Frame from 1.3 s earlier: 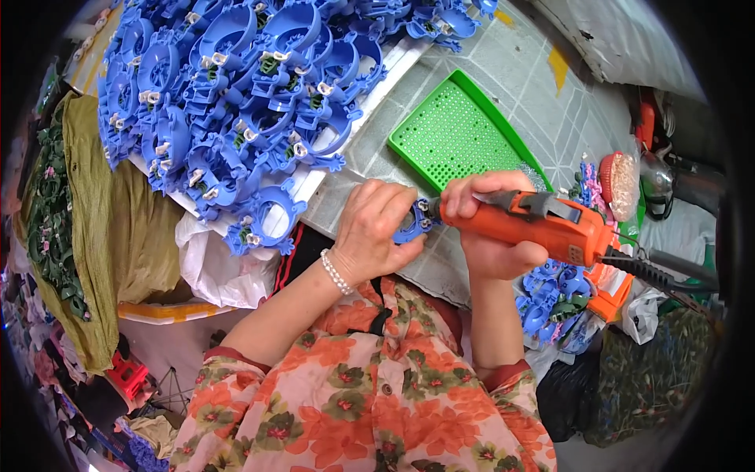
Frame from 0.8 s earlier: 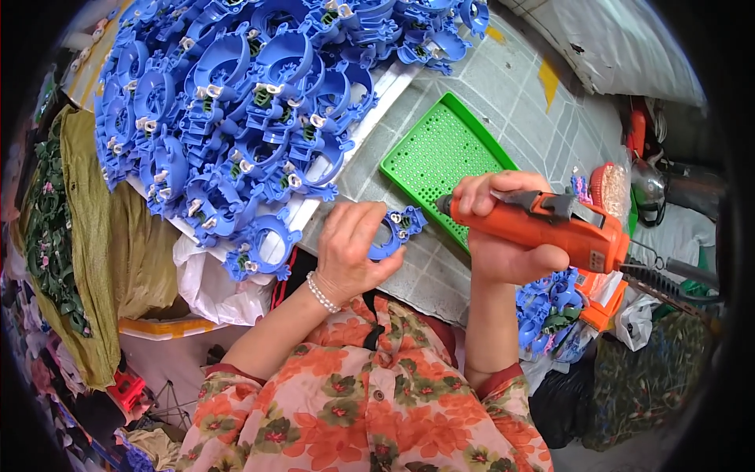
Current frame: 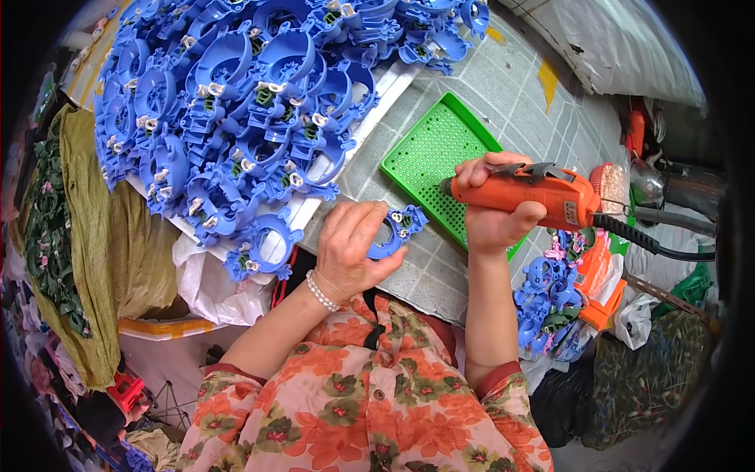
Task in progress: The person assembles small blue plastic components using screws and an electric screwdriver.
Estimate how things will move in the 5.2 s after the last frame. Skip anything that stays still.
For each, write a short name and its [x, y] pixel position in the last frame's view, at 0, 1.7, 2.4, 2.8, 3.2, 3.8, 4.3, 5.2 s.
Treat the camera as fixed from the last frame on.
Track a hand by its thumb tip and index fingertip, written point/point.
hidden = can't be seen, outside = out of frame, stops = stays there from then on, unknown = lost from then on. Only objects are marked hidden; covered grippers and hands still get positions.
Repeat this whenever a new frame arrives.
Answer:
orange electric screwdriver: [525, 196] [503, 249] [516, 270] [530, 274] [509, 269] [513, 273] [519, 271] [520, 272]
blue plastic ring component: [393, 230] [393, 230] [386, 230] [313, 314] [245, 260] hidden hidden hidden
left hand: [396, 246]/[387, 208] [396, 246]/[386, 207] [395, 246]/[381, 211] [319, 327]/[300, 295] [258, 267]/[239, 257] [269, 257]/[240, 239] [245, 282]/[230, 273] [174, 151]/[185, 141]
right hand: [549, 220]/[491, 157] [531, 305]/[463, 216] [556, 329]/[489, 227] [573, 320]/[512, 229] [557, 314]/[493, 227] [561, 313]/[498, 229] [547, 307]/[495, 230] [537, 303]/[491, 235]

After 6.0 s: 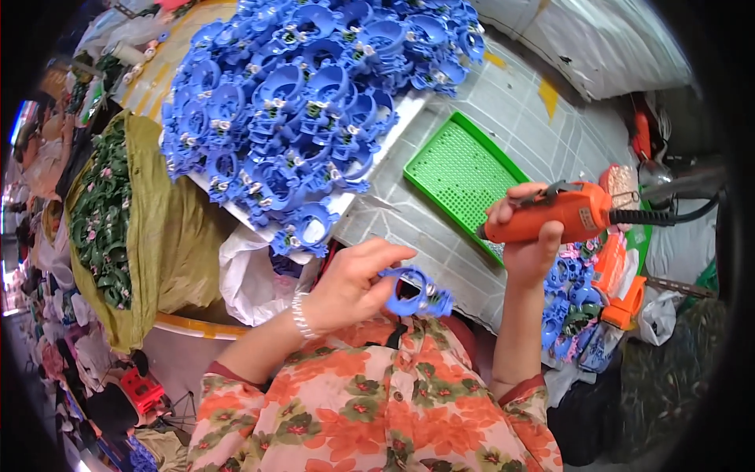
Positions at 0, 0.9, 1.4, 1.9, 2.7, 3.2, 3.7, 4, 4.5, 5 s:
orange electric screwdriver: [549, 215] [547, 189] [532, 180] [530, 181] [535, 208] [513, 212] [506, 212] [501, 210] [521, 175] [513, 173]
blue plastic ring component: [415, 294] [430, 235] stops
left hand: [389, 276]/[410, 256] [423, 252]/[426, 211] [431, 251]/[430, 209] stops
right hand: [561, 233]/[516, 191] [554, 201]/[509, 165] [541, 192]/[500, 160] [539, 191]/[498, 161] [574, 246]/[505, 179] [545, 243]/[482, 186] [527, 235]/[474, 187] [513, 225]/[466, 189] [536, 184]/[489, 153] [524, 180]/[483, 152]

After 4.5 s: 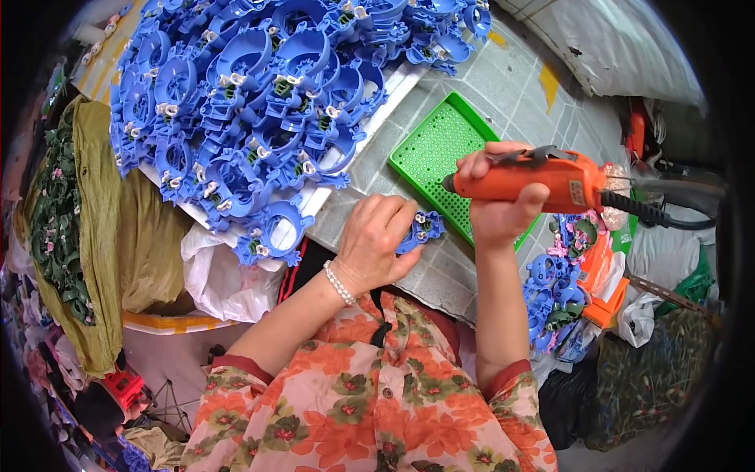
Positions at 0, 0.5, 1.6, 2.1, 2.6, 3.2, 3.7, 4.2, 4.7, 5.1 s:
orange electric screwdriver: [531, 182] [520, 176] [545, 231] [522, 260] [506, 259] [534, 270] [529, 269] [524, 259] [522, 271] [530, 270]
blue plastic ring component: [418, 230] [417, 229] [417, 229] [418, 229] [415, 229] [414, 230] [308, 309] [261, 248] hidden hidden
left hand: [413, 247]/[415, 205] [414, 247]/[415, 205] [414, 246]/[415, 204] [416, 245]/[415, 205] [415, 244]/[415, 204] [409, 243]/[409, 210] [312, 319]/[296, 288] [268, 250]/[254, 241] [267, 218]/[255, 205] [264, 254]/[247, 235]
right hand: [551, 199]/[491, 148] [536, 190]/[483, 144] [586, 278]/[518, 189] [548, 307]/[487, 223] [520, 295]/[467, 223] [574, 328]/[512, 229] [573, 310]/[513, 228] [571, 295]/[507, 217] [568, 310]/[504, 230] [571, 304]/[510, 226]

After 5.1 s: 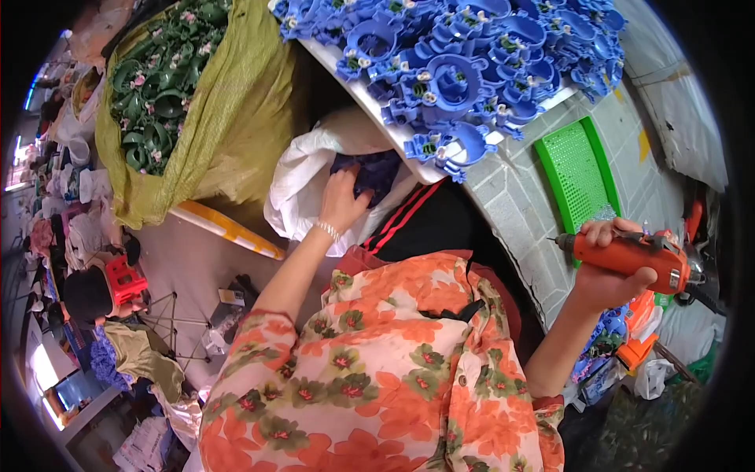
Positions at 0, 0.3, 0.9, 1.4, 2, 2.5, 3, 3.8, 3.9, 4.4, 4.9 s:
orange electric screwdriver: [630, 256] [624, 265] [625, 249] [628, 246] [650, 239] [648, 229] [642, 207] [633, 200] [633, 201] [646, 216] [632, 226]
blue plastic ring component: hidden hidden hidden outside [555, 223] [533, 202] [538, 209] stops
left hand: [366, 191]/[356, 167] [376, 168]/[366, 137] outside outside [537, 192]/[560, 187] [522, 198]/[528, 172] [529, 224]/[546, 187] [535, 223]/[547, 186] [536, 224]/[547, 187] unknown
right hand: [654, 286]/[621, 221] [639, 287]/[610, 232] [636, 267]/[608, 221] [638, 264]/[610, 216] [657, 246]/[635, 211] [654, 234]/[627, 198] [653, 221]/[620, 174] [643, 209]/[613, 170] [642, 208]/[612, 170] [662, 240]/[627, 181] [646, 255]/[609, 192]

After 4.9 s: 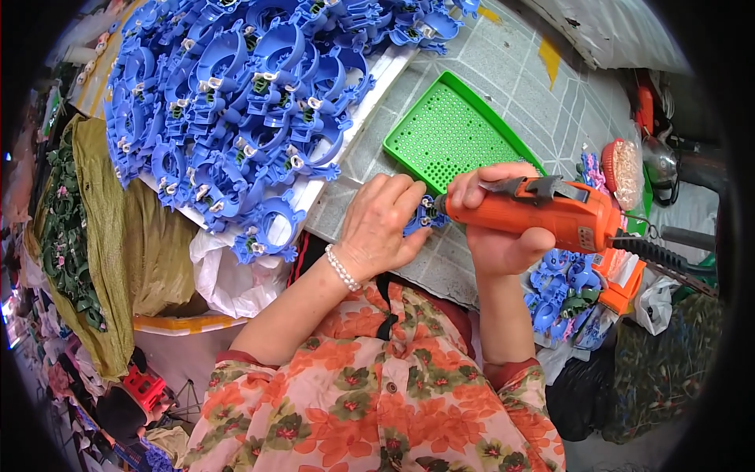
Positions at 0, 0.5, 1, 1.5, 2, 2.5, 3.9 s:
orange electric screwdriver: [531, 211] [518, 210] [543, 164] [530, 150] [538, 156] [541, 239] [546, 260]
blue plastic ring component: [422, 215] [423, 215] [424, 216] [424, 214] [424, 216] [424, 214] [353, 297]
right hand: [560, 253]/[487, 170] [536, 245]/[473, 178] [563, 186]/[501, 128] [547, 166]/[491, 123] [560, 176]/[498, 122] [569, 299]/[500, 201] [587, 315]/[528, 213]

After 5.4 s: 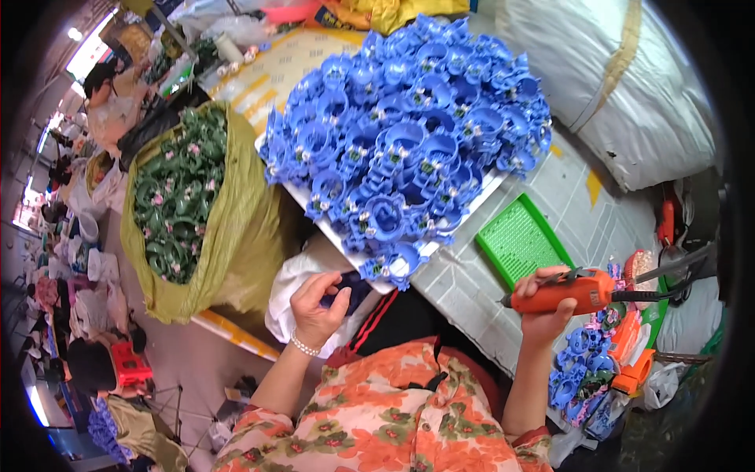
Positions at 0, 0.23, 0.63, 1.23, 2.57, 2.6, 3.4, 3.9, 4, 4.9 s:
orange electric screwdriver: [563, 293] [568, 292] [572, 279] [571, 257] [598, 278] [598, 278] [571, 249] [567, 248] [566, 248] [574, 247]
blue plastic ring component: hidden hidden hidden hidden [468, 280] [469, 278] [484, 284] stops
left hand: [345, 293]/[338, 278] [362, 205]/[353, 169] [426, 41]/[435, 19] [425, 14]/[420, 12] [457, 292]/[459, 257] [459, 292]/[460, 255] [473, 298]/[486, 260] [480, 301]/[487, 261] stops
right hand: [579, 312]/[547, 276] [576, 306]/[548, 272] [576, 288]/[553, 260] [572, 261]/[552, 243] [597, 282]/[576, 258] [596, 282]/[575, 259] [578, 259]/[547, 230] [578, 259]/[546, 229] [578, 259]/[545, 229] [587, 258]/[551, 227]

